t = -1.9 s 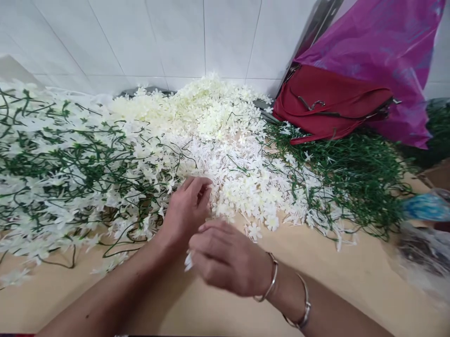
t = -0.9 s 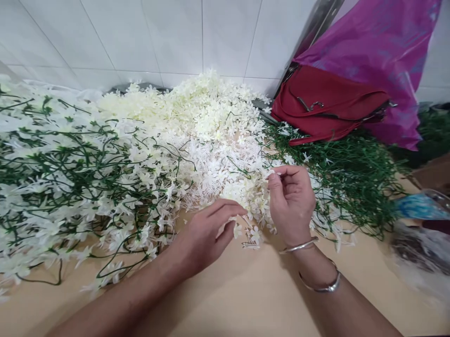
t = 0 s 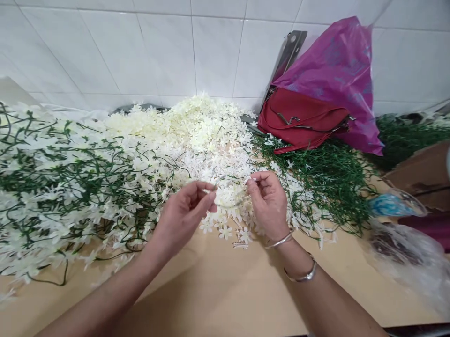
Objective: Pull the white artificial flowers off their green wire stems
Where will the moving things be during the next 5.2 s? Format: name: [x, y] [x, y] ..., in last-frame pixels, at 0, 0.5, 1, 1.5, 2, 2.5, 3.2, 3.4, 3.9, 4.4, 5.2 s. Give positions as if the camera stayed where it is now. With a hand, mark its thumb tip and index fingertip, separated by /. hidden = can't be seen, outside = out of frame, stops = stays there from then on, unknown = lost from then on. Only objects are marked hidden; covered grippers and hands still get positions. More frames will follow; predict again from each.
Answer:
forked green wire stem: [217, 185] [188, 241] [204, 241] [200, 251] [202, 255] [202, 258] [201, 255] [201, 256] [200, 258] [202, 257] [211, 272]
small white artificial flower: [248, 182] [212, 226] [219, 205] [215, 223] [215, 224] [214, 227] [209, 228] [209, 227] [208, 224] [209, 225] [217, 239]
left hand: [216, 192]/[215, 192] [189, 219]/[194, 217] [206, 228]/[209, 224] [207, 225]/[209, 221] [207, 227]/[209, 227] [209, 229]/[211, 230] [209, 229]/[210, 237] [209, 229]/[211, 236] [207, 225]/[209, 233] [208, 228]/[210, 238] [211, 238]/[216, 233]
right hand: [249, 181]/[250, 181] [216, 225]/[219, 227] [220, 205]/[223, 205] [218, 221]/[220, 222] [218, 221]/[219, 224] [215, 226]/[219, 228] [211, 227]/[215, 230] [211, 226]/[215, 229] [210, 224]/[211, 221] [210, 225]/[216, 228] [213, 211]/[205, 207]

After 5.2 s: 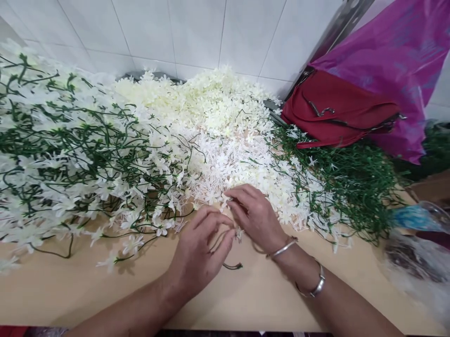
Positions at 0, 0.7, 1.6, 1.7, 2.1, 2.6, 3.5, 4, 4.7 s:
forked green wire stem: [225, 264] [213, 255] [213, 255] [213, 255] [213, 255] [213, 255] [233, 228] [231, 224] [214, 234]
small white artificial flower: hidden [220, 211] [215, 200] [216, 200] [218, 201] [224, 202] [257, 174] [245, 193] [226, 209]
left hand: [227, 229]/[233, 224] [215, 212]/[213, 209] [216, 203]/[213, 198] [216, 203]/[213, 198] [217, 205]/[216, 199] [220, 210]/[222, 202] [240, 260]/[239, 267] [232, 225]/[233, 217] [219, 208]/[220, 209]
right hand: [229, 201]/[221, 196] [238, 196]/[232, 196] [234, 191]/[233, 193] [234, 192]/[234, 194] [226, 204]/[225, 208] [225, 202]/[226, 194] [258, 174]/[257, 175] [244, 189]/[243, 189] [227, 204]/[227, 206]

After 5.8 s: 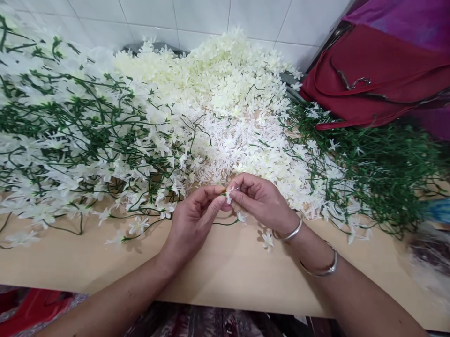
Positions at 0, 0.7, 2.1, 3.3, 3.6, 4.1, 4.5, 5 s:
small white artificial flower: hidden hidden hidden [225, 179] [222, 177] [226, 181] [225, 183] [246, 170]
left hand: [224, 196]/[226, 196] [221, 193]/[222, 201] [248, 211]/[261, 199] [226, 178]/[218, 176] [224, 175]/[216, 176] [228, 177]/[222, 182] [229, 181]/[225, 183] [233, 194]/[236, 180]
right hand: [228, 193]/[229, 194] [223, 194]/[227, 197] [264, 213]/[261, 216] [254, 166]/[258, 166] [245, 174]/[256, 172] [232, 182]/[237, 184] [233, 181]/[231, 183] [251, 170]/[249, 173]

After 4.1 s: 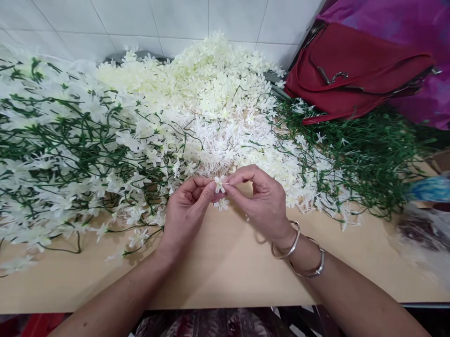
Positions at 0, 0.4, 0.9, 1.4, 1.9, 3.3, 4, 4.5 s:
small white artificial flower: [219, 184] [219, 187] [238, 172] [272, 152] [265, 154] [231, 179] [231, 176] [232, 175]
left hand: [221, 181]/[216, 185] [222, 184]/[219, 186] [228, 196]/[229, 182] [251, 224]/[260, 210] [248, 195]/[244, 192] [229, 182]/[229, 178] stops
right hand: [226, 185]/[230, 187] [226, 184]/[225, 186] [243, 172]/[241, 174] [275, 153]/[275, 159] [266, 156]/[266, 158] [230, 179]/[232, 182] stops

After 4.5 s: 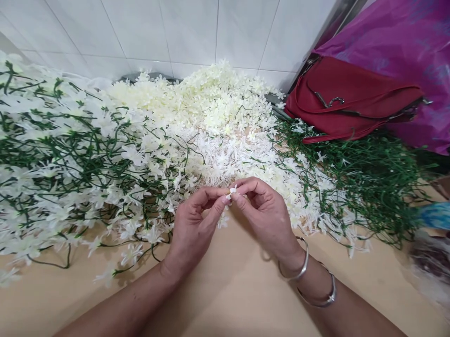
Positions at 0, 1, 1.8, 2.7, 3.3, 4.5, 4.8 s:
small white artificial flower: [233, 192] [273, 170] [288, 168] [242, 192] [243, 191] [239, 205] [230, 215]
forked green wire stem: hidden hidden [265, 164] [241, 208] [230, 207] [222, 202] [223, 198]
left hand: [229, 197]/[231, 198] [219, 186]/[225, 179] [251, 161]/[256, 163] [233, 197]/[231, 190] [228, 196]/[225, 198] [213, 187]/[212, 185] [217, 190]/[212, 183]
right hand: [232, 194]/[235, 197] [275, 168]/[280, 171] [294, 160]/[297, 165] [243, 192]/[248, 194] [244, 191]/[245, 191] [240, 205]/[242, 207] [230, 213]/[234, 214]

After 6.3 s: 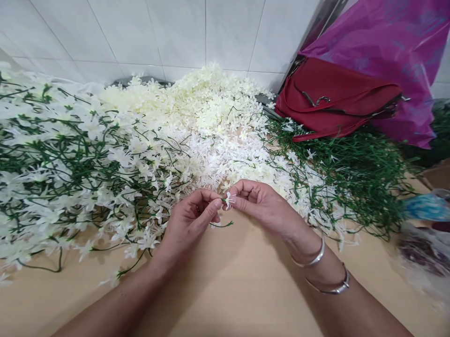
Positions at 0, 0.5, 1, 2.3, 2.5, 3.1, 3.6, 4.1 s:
small white artificial flower: [229, 199] [222, 197] [222, 197] [239, 210] [245, 220] [240, 218] stops
forked green wire stem: [215, 225] [214, 223] [215, 222] [226, 235] [230, 237] [214, 229] stops
small white artificial flower: hidden hidden hidden hidden hidden [261, 162] [220, 196] [209, 194]
left hand: [222, 199]/[223, 204] [221, 198]/[218, 206] [221, 197]/[218, 204] [227, 213]/[231, 209] [233, 221]/[240, 211] [228, 217]/[239, 214] [218, 196]/[218, 190] [212, 192]/[211, 194]
right hand: [226, 199]/[231, 202] [220, 195]/[224, 200] [220, 196]/[224, 199] [268, 164]/[269, 161] [266, 169]/[266, 168] [269, 163]/[267, 167] [227, 197]/[220, 201] [238, 177]/[233, 179]

